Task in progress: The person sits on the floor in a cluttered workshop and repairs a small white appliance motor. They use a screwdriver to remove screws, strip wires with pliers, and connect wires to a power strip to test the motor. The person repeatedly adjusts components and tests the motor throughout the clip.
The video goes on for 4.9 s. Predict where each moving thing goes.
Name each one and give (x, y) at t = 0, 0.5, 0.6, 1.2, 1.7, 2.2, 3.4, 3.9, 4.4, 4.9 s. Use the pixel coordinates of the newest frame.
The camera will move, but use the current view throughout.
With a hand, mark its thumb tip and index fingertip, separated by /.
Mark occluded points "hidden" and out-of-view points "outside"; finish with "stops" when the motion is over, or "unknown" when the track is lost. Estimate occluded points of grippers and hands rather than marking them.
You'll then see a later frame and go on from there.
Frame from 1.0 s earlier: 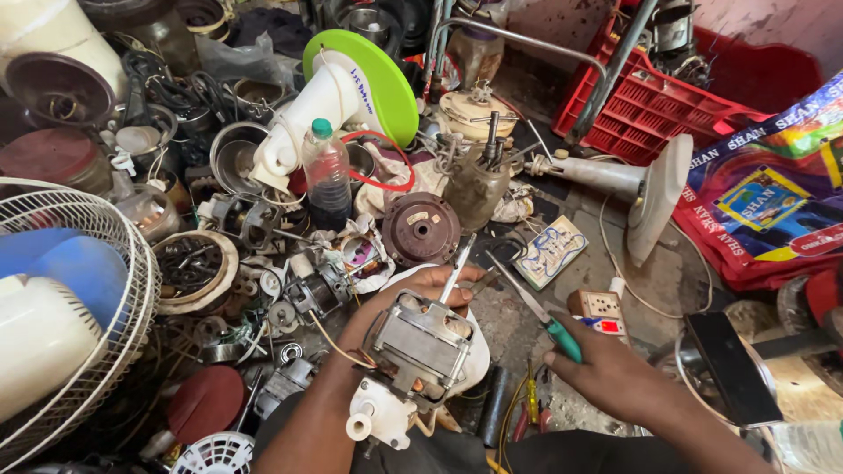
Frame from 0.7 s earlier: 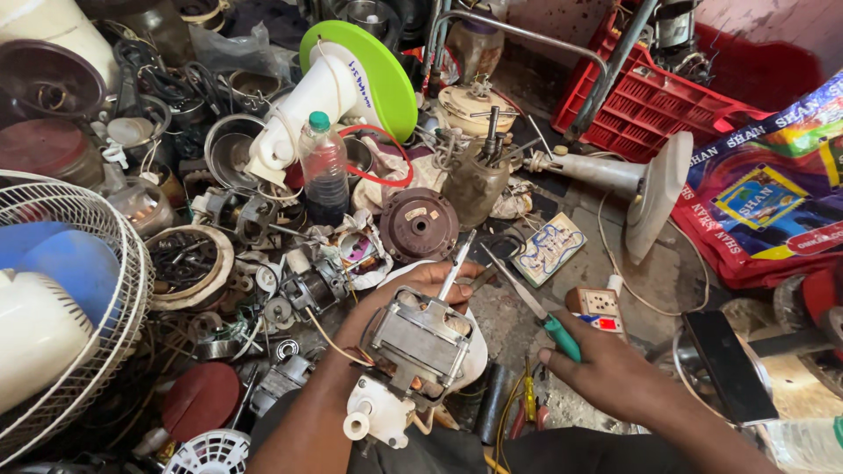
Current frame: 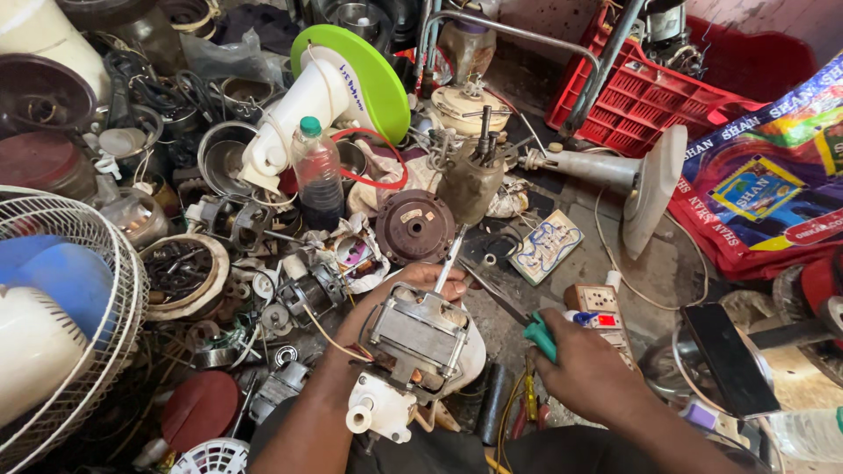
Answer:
fan motor with white gearbox: (415, 342) (429, 339) (421, 350) (428, 361) (431, 373) (415, 370) (416, 332) (447, 325) (440, 319) (436, 318)
green-handled scissors: (524, 321) (526, 316) (528, 325) (543, 312) (552, 320) (544, 322) (537, 316) (533, 307) (555, 386) (550, 441)
left hand: (460, 291)/(466, 289) (468, 294)/(470, 285) (465, 297)/(475, 284) (472, 303)/(492, 288) (482, 313)/(506, 296) (474, 309)/(497, 293) (471, 281)/(472, 282) (477, 279)/(479, 264) (464, 264)/(473, 260) (458, 256)/(475, 257)
right hand: (535, 354)/(542, 320) (543, 354)/(554, 312) (538, 357)/(550, 314) (543, 343)/(542, 304) (553, 360)/(557, 317) (546, 368)/(545, 340) (554, 364)/(541, 338) (559, 348)/(558, 324) (552, 424)/(551, 395) (523, 364)/(526, 318)

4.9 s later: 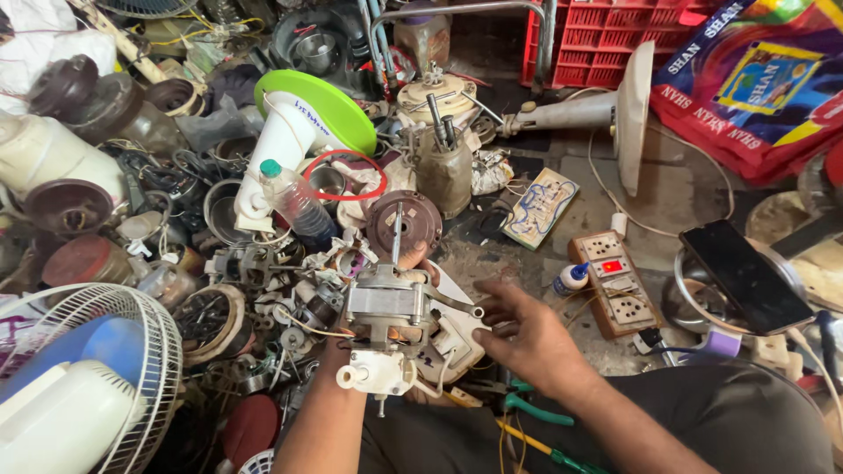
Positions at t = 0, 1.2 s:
left hand: (392, 249)/(416, 245) (339, 373)/(321, 354)
right hand: (479, 334)/(479, 290) (472, 355)/(469, 324)

